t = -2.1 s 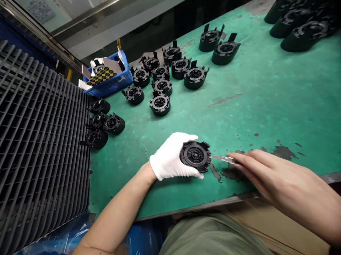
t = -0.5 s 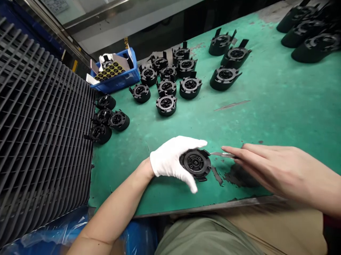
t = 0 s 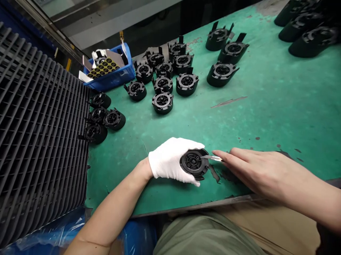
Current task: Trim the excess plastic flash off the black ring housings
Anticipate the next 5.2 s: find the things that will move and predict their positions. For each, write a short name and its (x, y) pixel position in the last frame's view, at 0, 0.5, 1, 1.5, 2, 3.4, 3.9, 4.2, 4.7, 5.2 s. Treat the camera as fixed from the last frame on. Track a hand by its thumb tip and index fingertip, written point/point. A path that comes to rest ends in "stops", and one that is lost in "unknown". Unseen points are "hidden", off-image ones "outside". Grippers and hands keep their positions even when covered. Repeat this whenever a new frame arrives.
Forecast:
metal trimming knife: (218, 159) (218, 160) (219, 160) (218, 161) (219, 160) (223, 158) (217, 170) (219, 170) (216, 169) (220, 168)
left hand: (201, 194)/(206, 151) (201, 193)/(205, 152) (200, 193)/(209, 151) (202, 191)/(208, 151) (202, 190)/(207, 150) (204, 183)/(207, 144) (204, 185)/(203, 139) (204, 184)/(202, 139) (206, 185)/(206, 142) (205, 184)/(207, 142)
right hand: (235, 163)/(214, 157) (246, 165)/(212, 158) (234, 153)/(213, 155) (247, 165)/(217, 156) (253, 164)/(216, 155) (248, 166)/(218, 155) (242, 181)/(215, 163) (249, 184)/(216, 161) (240, 180)/(217, 164) (245, 177)/(220, 159)

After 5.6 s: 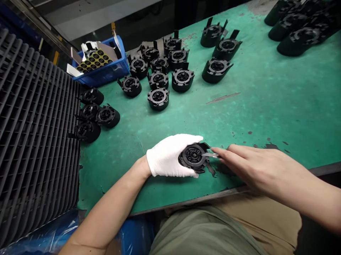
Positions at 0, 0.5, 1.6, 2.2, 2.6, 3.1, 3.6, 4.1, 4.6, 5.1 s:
black ring housing: (194, 156) (195, 156) (195, 156) (197, 159) (198, 159) (198, 159) (197, 154) (198, 161) (199, 163) (198, 163)
metal trimming knife: (216, 156) (216, 154) (213, 157) (221, 160) (219, 163) (219, 167) (238, 152) (220, 171) (216, 169) (220, 172)
left hand: (201, 180)/(204, 140) (202, 178)/(204, 144) (204, 178)/(204, 147) (201, 191)/(196, 139) (203, 176)/(199, 158) (204, 178)/(199, 155) (205, 176)/(199, 138) (209, 193)/(198, 148) (212, 192)/(206, 155) (205, 182)/(207, 152)
right hand: (229, 160)/(212, 152) (244, 161)/(211, 152) (226, 151)/(212, 153) (234, 167)/(216, 154) (250, 172)/(216, 159) (243, 171)/(216, 157) (234, 159)/(224, 153) (225, 182)/(216, 157) (242, 183)/(219, 164) (242, 180)/(221, 162)

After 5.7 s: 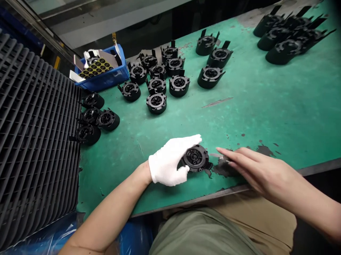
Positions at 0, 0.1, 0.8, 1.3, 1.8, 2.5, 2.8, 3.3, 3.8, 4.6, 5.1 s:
black ring housing: (196, 158) (196, 158) (196, 158) (196, 158) (196, 158) (193, 157) (192, 157) (191, 161) (194, 158) (199, 165) (199, 166)
metal trimming knife: (224, 158) (218, 162) (217, 162) (215, 161) (214, 161) (224, 170) (214, 174) (217, 169) (232, 157) (218, 165) (217, 164)
left hand: (190, 172)/(202, 140) (197, 179)/(203, 141) (202, 183)/(205, 142) (203, 182)/(206, 142) (202, 181)/(205, 142) (203, 183)/(196, 144) (202, 188)/(191, 147) (199, 194)/(199, 146) (194, 178)/(202, 141) (205, 192)/(212, 147) (204, 193)/(213, 148)
right hand: (234, 163)/(215, 149) (233, 167)/(211, 153) (245, 167)/(208, 159) (234, 162)/(207, 158) (238, 163)/(208, 160) (229, 175)/(215, 161) (220, 183)/(209, 163) (225, 178)/(211, 156) (237, 164)/(228, 150) (242, 163)/(209, 159) unknown

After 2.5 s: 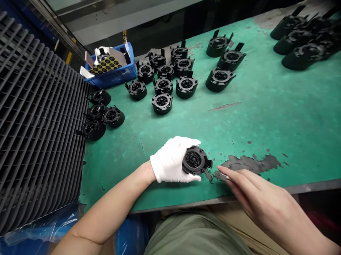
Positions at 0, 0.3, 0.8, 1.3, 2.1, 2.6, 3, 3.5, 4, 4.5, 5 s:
black ring housing: (195, 161) (194, 161) (193, 164) (196, 162) (201, 169) (201, 170) (200, 169) (198, 163) stops
metal trimming knife: (226, 177) (215, 180) (219, 175) (236, 164) (220, 171) (220, 170) (219, 169) (222, 172) (215, 167) (213, 163) (231, 171)
left hand: (203, 188)/(199, 148) (202, 193)/(194, 151) (198, 198)/(202, 150) (195, 182)/(206, 145) (204, 197)/(215, 152) (203, 198)/(217, 154) (205, 198)/(215, 154) (208, 194)/(197, 153) (209, 191)/(201, 154) (208, 185)/(203, 153) (204, 196)/(202, 145)
right hand: (231, 182)/(218, 167) (221, 189)/(211, 169) (226, 185)/(214, 162) (240, 172)/(232, 157) (246, 171)/(211, 164) unknown

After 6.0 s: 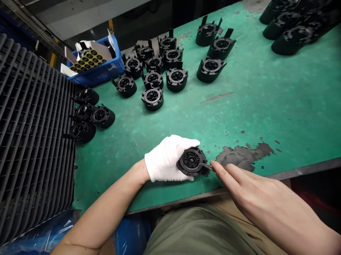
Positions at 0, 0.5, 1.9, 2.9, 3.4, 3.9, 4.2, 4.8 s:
black ring housing: (192, 161) (192, 161) (187, 154) (188, 153) (191, 156) stops
metal trimming knife: (212, 168) (212, 168) (204, 159) (201, 154) (216, 153) (210, 156) stops
left hand: (195, 181)/(199, 145) (195, 180)/(202, 146) (199, 177)/(192, 139) (201, 174)/(192, 148) (181, 169)/(202, 138) (198, 180)/(204, 140) stops
right hand: (245, 185)/(210, 161) (247, 189)/(212, 161) (228, 168)/(206, 155) (222, 164)/(204, 151) (223, 157)/(211, 151) (231, 159)/(208, 153) (240, 159)/(205, 153) (225, 154)/(208, 157)

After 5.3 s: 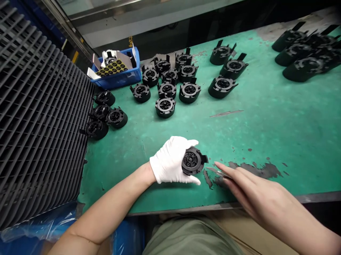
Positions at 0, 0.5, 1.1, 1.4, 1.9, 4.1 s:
black ring housing: (192, 161) (192, 164) (191, 164) (194, 162) (193, 162) (198, 166)
metal trimming knife: (220, 172) (210, 166) (206, 170) (225, 161) (213, 172) (220, 162)
left hand: (200, 191)/(196, 143) (200, 192)/(197, 150) (200, 189)/(196, 151) (200, 186)/(196, 150) (200, 191)/(197, 144) (202, 192)/(207, 155)
right hand: (228, 179)/(216, 164) (242, 187)/(211, 163) (235, 186)/(205, 168) (231, 172)/(219, 162) (231, 180)/(212, 164) (225, 165)/(217, 164)

